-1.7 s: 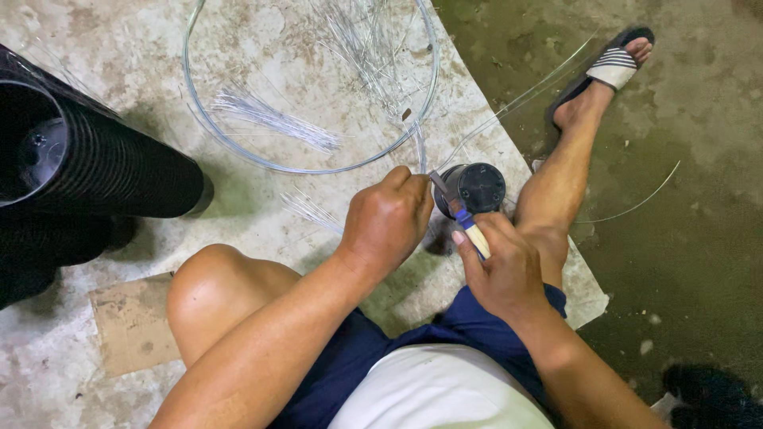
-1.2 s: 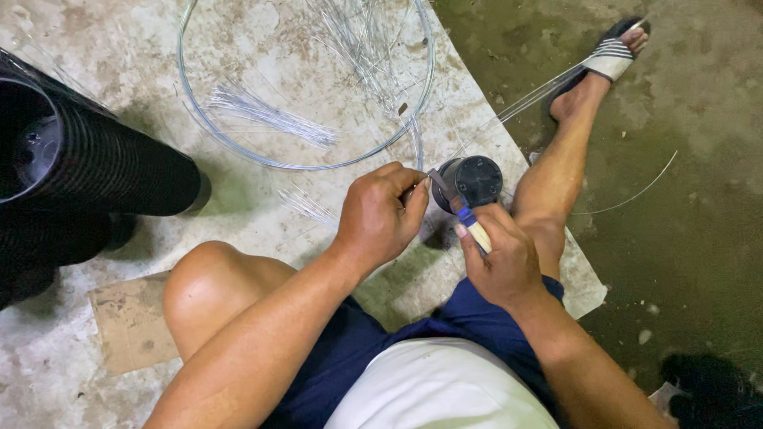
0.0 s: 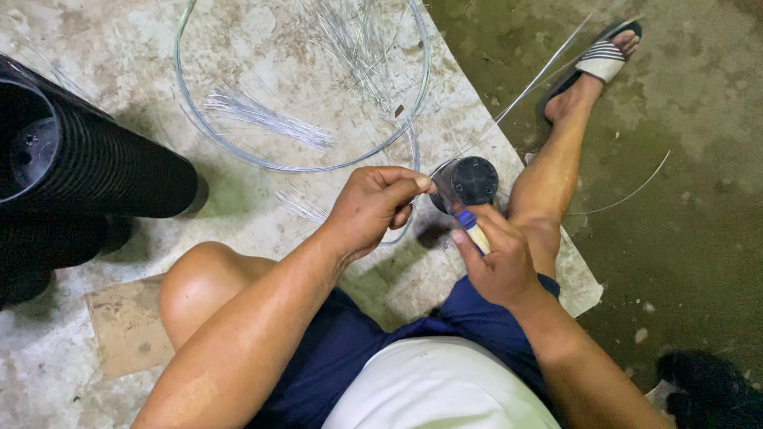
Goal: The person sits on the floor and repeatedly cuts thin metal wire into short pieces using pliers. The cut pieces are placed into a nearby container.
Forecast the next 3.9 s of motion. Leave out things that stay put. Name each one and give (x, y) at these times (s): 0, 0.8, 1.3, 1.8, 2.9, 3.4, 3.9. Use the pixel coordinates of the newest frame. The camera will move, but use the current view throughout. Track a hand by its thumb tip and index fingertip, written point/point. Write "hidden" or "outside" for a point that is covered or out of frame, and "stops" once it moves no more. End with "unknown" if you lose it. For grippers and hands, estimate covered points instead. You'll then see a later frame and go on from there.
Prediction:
blue and cream handled pliers: (465, 218) (468, 220) (470, 221) (471, 224) (493, 222) (515, 165) (498, 169)
small bunch of long thin wires: (494, 123) (500, 127) (499, 130) (500, 133) (488, 109) (513, 148) (498, 132)
left hand: (423, 186)/(433, 193) (425, 184)/(435, 196) (427, 186)/(433, 199) (430, 191)/(437, 203) (424, 171)/(426, 175) (443, 196)/(451, 200) (431, 188)/(434, 177)
right hand: (455, 234)/(454, 223) (460, 234)/(462, 223) (458, 242)/(450, 232) (455, 240)/(456, 231) (474, 237)/(469, 234) (476, 193)/(474, 186) (475, 194)/(470, 184)

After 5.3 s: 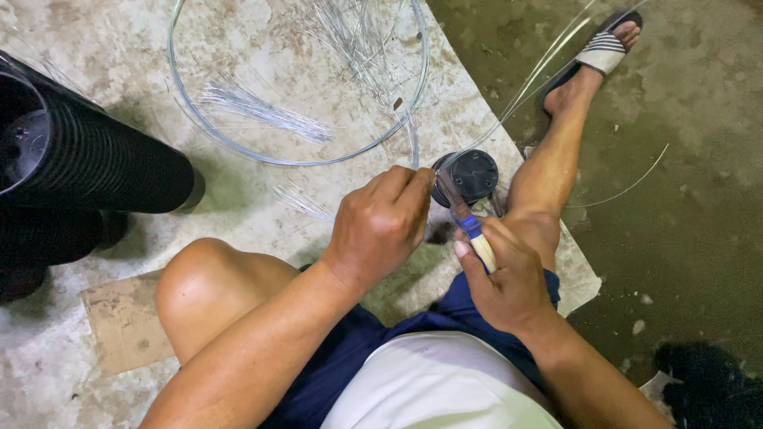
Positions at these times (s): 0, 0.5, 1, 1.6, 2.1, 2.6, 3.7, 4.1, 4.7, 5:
blue and cream handled pliers: (469, 224) (469, 221) (469, 218) (470, 218) (471, 219) (478, 219) (489, 183) (486, 167) (481, 174) (481, 174)
small bunch of long thin wires: (500, 120) (488, 112) (485, 107) (487, 107) (484, 105) (501, 122) (508, 131) (512, 125) (525, 157) (531, 173)
left hand: (424, 194)/(427, 174) (431, 186)/(434, 178) (431, 184)/(434, 187) (436, 187)/(439, 192) (436, 191)/(441, 193) (434, 188)/(441, 196) (440, 195)/(451, 185) (434, 193)/(444, 185) (440, 212)/(451, 196) (449, 227)/(451, 223)
right hand: (462, 244)/(461, 238) (462, 238)/(466, 232) (463, 234)/(464, 225) (461, 236)/(457, 222) (465, 234)/(464, 223) (469, 237)/(464, 224) (482, 196)/(491, 198) (474, 185)/(489, 179) (489, 193)/(471, 186) (471, 205)/(457, 207)

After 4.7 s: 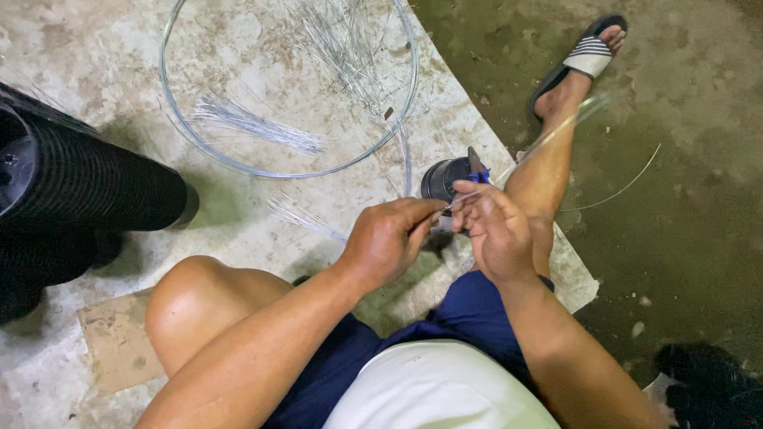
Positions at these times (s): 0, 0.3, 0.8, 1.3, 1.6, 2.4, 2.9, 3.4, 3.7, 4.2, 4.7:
small bunch of long thin wires: (516, 164) (522, 180) (535, 187) (521, 165) (465, 127) hidden hidden hidden hidden hidden hidden
left hand: (433, 220)/(443, 205) (443, 235)/(445, 230) (445, 239)/(448, 239) (441, 231)/(439, 237) (447, 252)/(435, 223) (421, 228)/(412, 223) (336, 319)/(314, 291) (231, 327)/(207, 314) (226, 342)/(197, 332) (239, 238)/(229, 224) (351, 155)/(353, 157)
right hand: (483, 200)/(465, 193) (465, 212)/(452, 215) (480, 212)/(462, 223) (464, 201)/(454, 208) (443, 194)/(438, 196) (391, 155)/(392, 145) (451, 264)/(449, 257) (440, 276)/(440, 271) (416, 258)/(419, 260) (406, 250)/(413, 260) (414, 244)/(417, 245)

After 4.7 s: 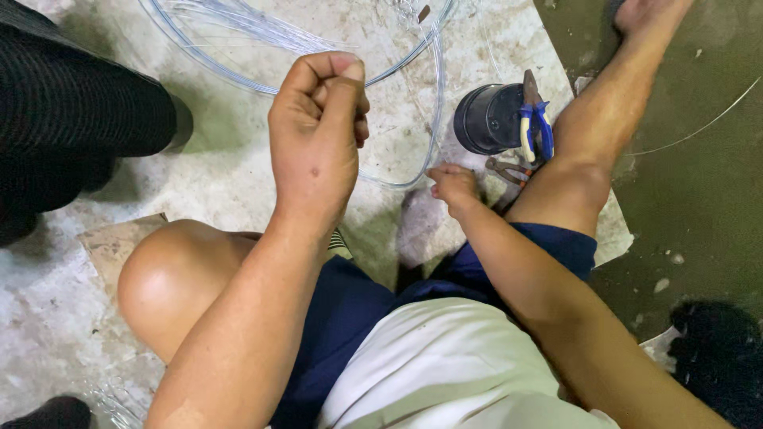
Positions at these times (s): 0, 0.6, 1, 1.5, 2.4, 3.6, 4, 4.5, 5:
single long thin wire: hidden hidden hidden (441, 157) (656, 43) (480, 135) (453, 169) (403, 197) (550, 139)
left hand: (352, 68)/(354, 70) (378, 78)/(380, 80) (377, 78)/(379, 81) (395, 88)/(393, 93) (461, 172)/(431, 201) (362, 51)/(381, 34) (347, 50)/(367, 29) (353, 31)/(375, 18) (525, 161)/(534, 147)
right hand: (428, 172)/(430, 173) (422, 175)/(424, 183) (428, 176)/(425, 180) (444, 166)/(441, 169) (588, 154)/(589, 138) (522, 188)/(515, 159) (484, 209)/(472, 185) (435, 235)/(417, 220) (559, 157)/(599, 116)

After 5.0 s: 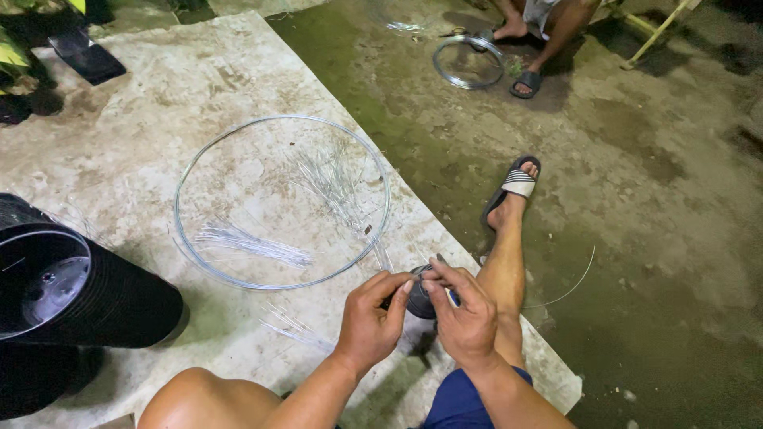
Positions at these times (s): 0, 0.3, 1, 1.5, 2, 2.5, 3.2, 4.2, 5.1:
single long thin wire: (417, 276) (425, 289) (419, 278) (411, 277) (404, 274) (368, 309) (378, 336) (374, 326) (424, 315)
left hand: (407, 286)/(410, 280) (417, 297)/(420, 291) (411, 290)/(417, 283) (407, 285)/(411, 281) (390, 271)/(397, 269) (354, 255)/(367, 254) (341, 237)/(351, 236) (306, 225)/(311, 229) (411, 301)/(404, 292)
right hand: (429, 287)/(435, 264) (436, 288)/(438, 272) (426, 280)/(428, 268) (417, 279)/(419, 269) (410, 286)/(412, 267) (378, 329)/(372, 317) (379, 326)/(375, 333) (407, 355)/(405, 365) (435, 323)/(434, 323)

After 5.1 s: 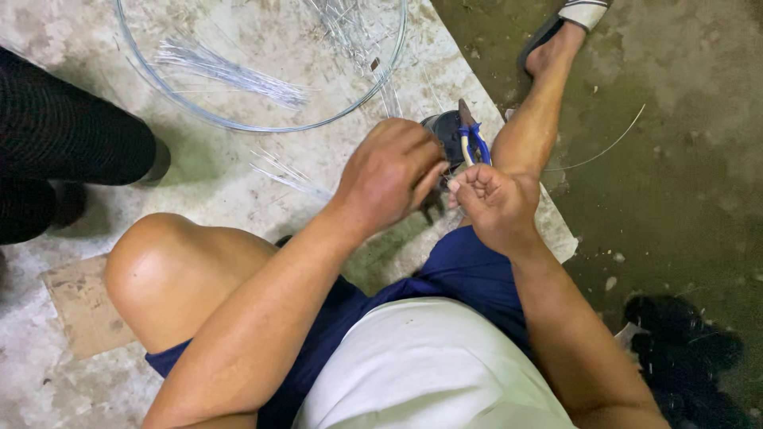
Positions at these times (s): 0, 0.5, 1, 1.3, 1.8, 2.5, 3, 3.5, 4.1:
single long thin wire: (447, 178) (450, 179) (454, 166) (448, 165) (451, 166) (457, 175) (465, 184) (455, 177) (461, 177)
left hand: (437, 160)/(431, 148) (445, 180)/(444, 179) (441, 161)/(441, 159) (441, 161)/(441, 161) (443, 167)/(443, 163) (449, 174)/(432, 183) (460, 189)/(455, 184) (454, 184)/(445, 200) (453, 187)/(453, 183)
right hand: (455, 187)/(454, 187) (458, 186)/(461, 186) (472, 169)/(458, 168) (459, 169)/(454, 171) (455, 173)/(453, 170) (464, 190)/(469, 173) (480, 187)/(472, 194) (468, 199)/(470, 187) (476, 188)/(469, 192)

